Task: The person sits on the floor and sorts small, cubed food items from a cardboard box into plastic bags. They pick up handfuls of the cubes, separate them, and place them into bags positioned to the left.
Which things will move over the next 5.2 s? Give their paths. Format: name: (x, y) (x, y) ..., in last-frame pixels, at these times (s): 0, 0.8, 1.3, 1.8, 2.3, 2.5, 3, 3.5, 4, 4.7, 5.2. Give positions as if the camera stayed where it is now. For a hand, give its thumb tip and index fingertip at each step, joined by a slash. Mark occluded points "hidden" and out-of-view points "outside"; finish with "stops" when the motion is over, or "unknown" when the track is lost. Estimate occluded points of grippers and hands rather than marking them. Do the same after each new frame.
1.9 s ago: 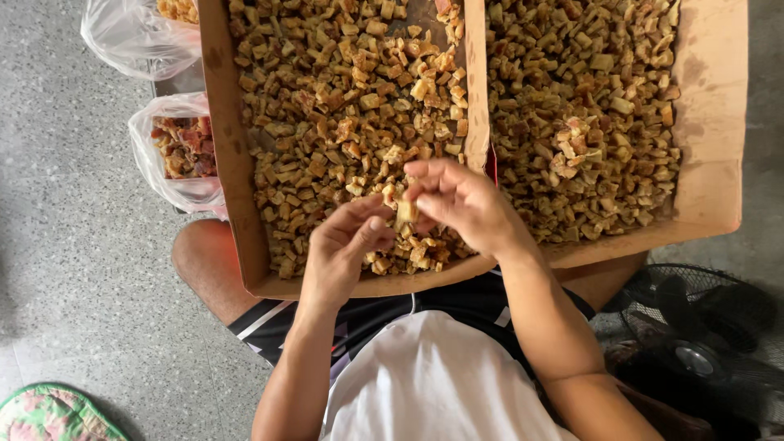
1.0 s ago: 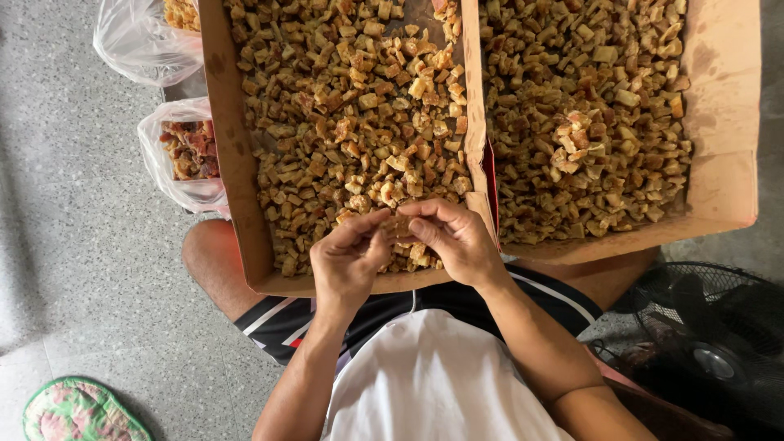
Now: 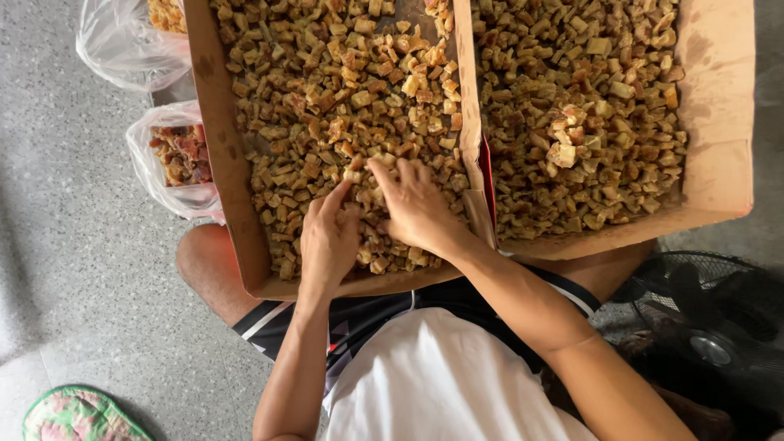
handful of golden food cubes: hidden (403, 209) (413, 202) (409, 207) (395, 214) (391, 223) (377, 230) (377, 229) (374, 223) (389, 226) (387, 227)
left hand: (351, 213)/(342, 183) (331, 208)/(345, 186) (334, 218)/(348, 192) (340, 208)/(363, 189) (391, 233)/(378, 196) (393, 229)/(387, 206) (369, 229)/(365, 211) (371, 229)/(368, 211) (354, 221)/(360, 201) (375, 237)/(371, 214) (368, 228)/(370, 215)
right hand: (395, 220)/(375, 158) (442, 161)/(401, 161) (446, 163)/(413, 160) (431, 174)/(402, 157) (420, 211)/(379, 173) (410, 212)/(368, 187) (391, 215)/(380, 215) (387, 210)/(376, 213) (394, 205)/(372, 214) (389, 232)/(381, 215) (397, 203)/(376, 208)

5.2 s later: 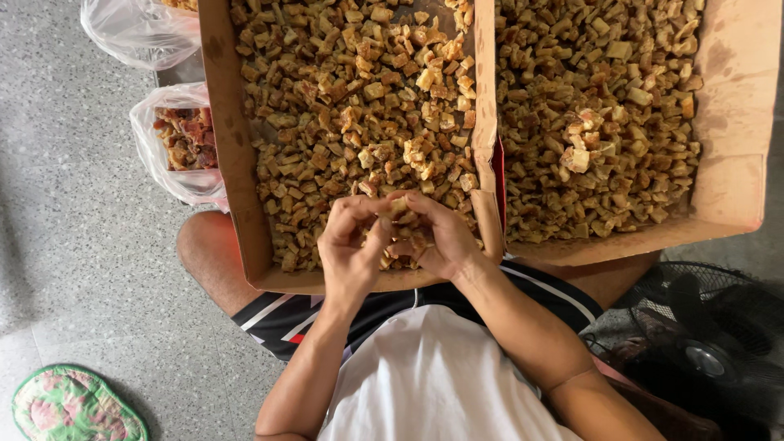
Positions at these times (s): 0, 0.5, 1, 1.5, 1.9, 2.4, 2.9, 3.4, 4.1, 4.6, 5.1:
handful of golden food cubes: (404, 220) (554, 163) hidden hidden hidden hidden hidden hidden hidden hidden hidden
handful of golden food cubes: hidden hidden hidden (396, 206) (406, 206) (417, 202) (404, 220) (393, 217) (428, 216) (428, 212) (420, 220)
left hand: (385, 220)/(388, 207) (377, 218)/(364, 191) (400, 228)/(372, 194) (345, 178)/(371, 174) (344, 199)/(372, 175) (357, 200)/(380, 178) (381, 208)/(393, 197) (348, 196)/(380, 177) (384, 212)/(383, 206) (381, 213)/(387, 202) (375, 215)/(376, 210)
right hand: (416, 196)/(393, 199) (596, 129)/(572, 133) (418, 264)/(437, 195) (426, 205)/(416, 184) (467, 167)/(434, 161) (473, 169)/(439, 167) (425, 201)/(407, 200) (433, 189)/(409, 189) (456, 178)/(420, 176) (461, 188)/(422, 165) (458, 178)/(413, 169)

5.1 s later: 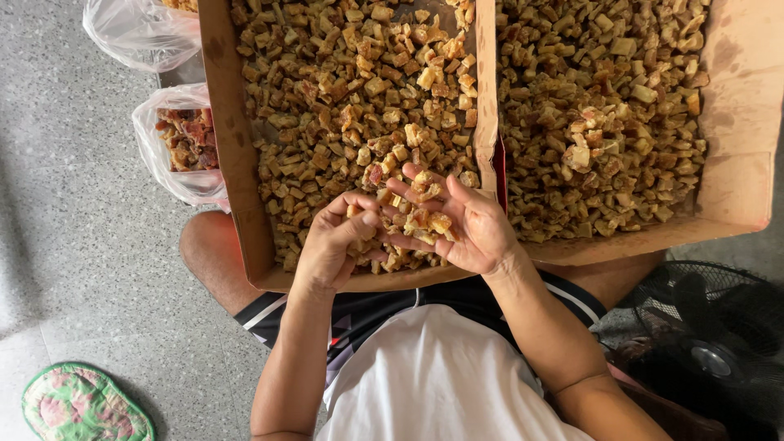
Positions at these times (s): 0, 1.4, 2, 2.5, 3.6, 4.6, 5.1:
handful of golden food cubes: (416, 218) (402, 243) (608, 134) hidden hidden hidden hidden
left hand: (372, 213)/(373, 208) (407, 244)/(415, 229) (377, 188)/(371, 163) (391, 184)/(380, 170) (353, 186)/(376, 169) (367, 230)/(371, 192) (380, 217)/(378, 197)
right hand: (454, 175)/(409, 167) (419, 198)/(400, 209) (621, 122)/(641, 81) (406, 89)/(426, 44) (402, 202)/(385, 173) (424, 219)/(409, 169) (415, 231)/(403, 185)

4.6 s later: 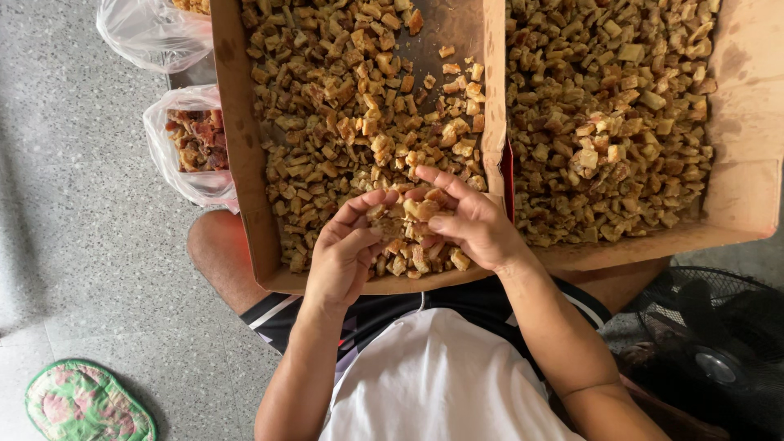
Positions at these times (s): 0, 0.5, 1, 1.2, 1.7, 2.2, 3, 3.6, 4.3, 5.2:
handful of golden food cubes: (409, 217) (412, 213) (402, 215) (401, 217) (420, 218) (414, 225) (461, 222) (412, 231) (424, 238) (413, 243)
left hand: (377, 231)/(381, 193) (390, 218)/(388, 198) (382, 225)/(374, 199) (389, 226)/(387, 196) (392, 228)/(396, 200) (400, 240)/(398, 205) (377, 230)/(387, 219) (387, 220)/(384, 230) (400, 246)/(405, 218) (422, 255)/(415, 216)
right hand: (434, 220)/(419, 171) (426, 232)/(413, 187) (434, 214)/(417, 197) (415, 227)/(409, 217) (451, 206)/(439, 202) (439, 209)/(425, 209) (476, 204)/(458, 214) (423, 227)/(415, 224) (438, 207)/(417, 235) (455, 188)/(399, 193)

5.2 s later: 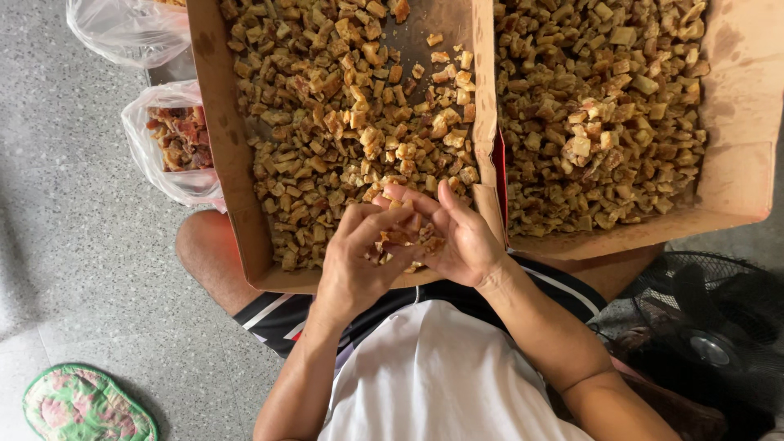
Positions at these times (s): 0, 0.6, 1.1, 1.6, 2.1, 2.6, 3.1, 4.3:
handful of golden food cubes: (407, 239) (406, 257) hidden hidden hidden hidden hidden hidden
small clump of golden food cubes: hidden hidden hidden (417, 147) (400, 215) (400, 215) (397, 216) hidden
left hand: (416, 251)/(408, 212) (442, 271)/(438, 252) (364, 204)/(363, 190) (370, 204)/(374, 187) (385, 215)/(395, 191) (378, 206)/(384, 184) (392, 230)/(392, 204) (409, 253)/(380, 187)
right hand: (449, 182)/(392, 188) (412, 195)/(377, 201) (572, 124)/(597, 91) (416, 163)/(417, 146) (420, 225)/(410, 176) (415, 225)/(402, 197) (411, 231)/(400, 207) (438, 258)/(452, 196)

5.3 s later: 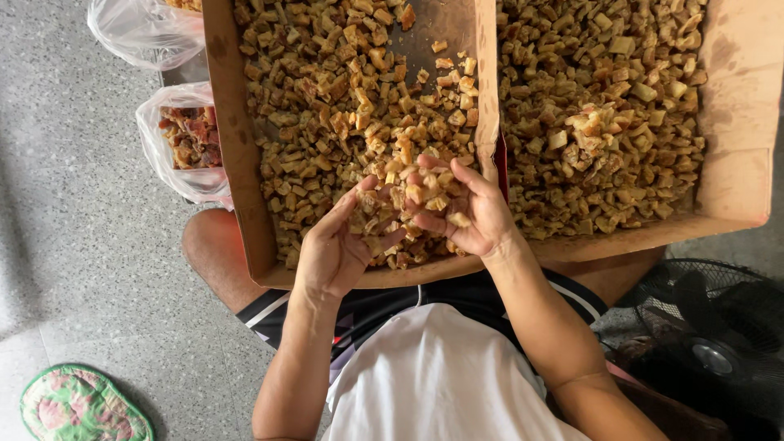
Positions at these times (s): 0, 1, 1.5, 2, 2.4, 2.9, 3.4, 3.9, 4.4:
handful of golden food cubes: (410, 202) (421, 205) (422, 204) (412, 217) (411, 217) (406, 211) (417, 222) (375, 224) (379, 223)
left hand: (344, 197)/(373, 179) (353, 199)/(369, 188) (400, 215)/(402, 201) (387, 214)/(399, 214) (407, 229)/(401, 211) (380, 217)/(384, 213) (402, 229)/(400, 199) (335, 192)/(379, 178) (345, 194)/(388, 176)
right hand: (459, 161)/(425, 160) (471, 177)/(432, 153) (451, 179)/(419, 174) (415, 220)/(408, 198) (421, 219)/(413, 203) (445, 184)/(406, 196) (428, 191)/(398, 205) (420, 219)/(410, 205) (429, 216)/(424, 206)

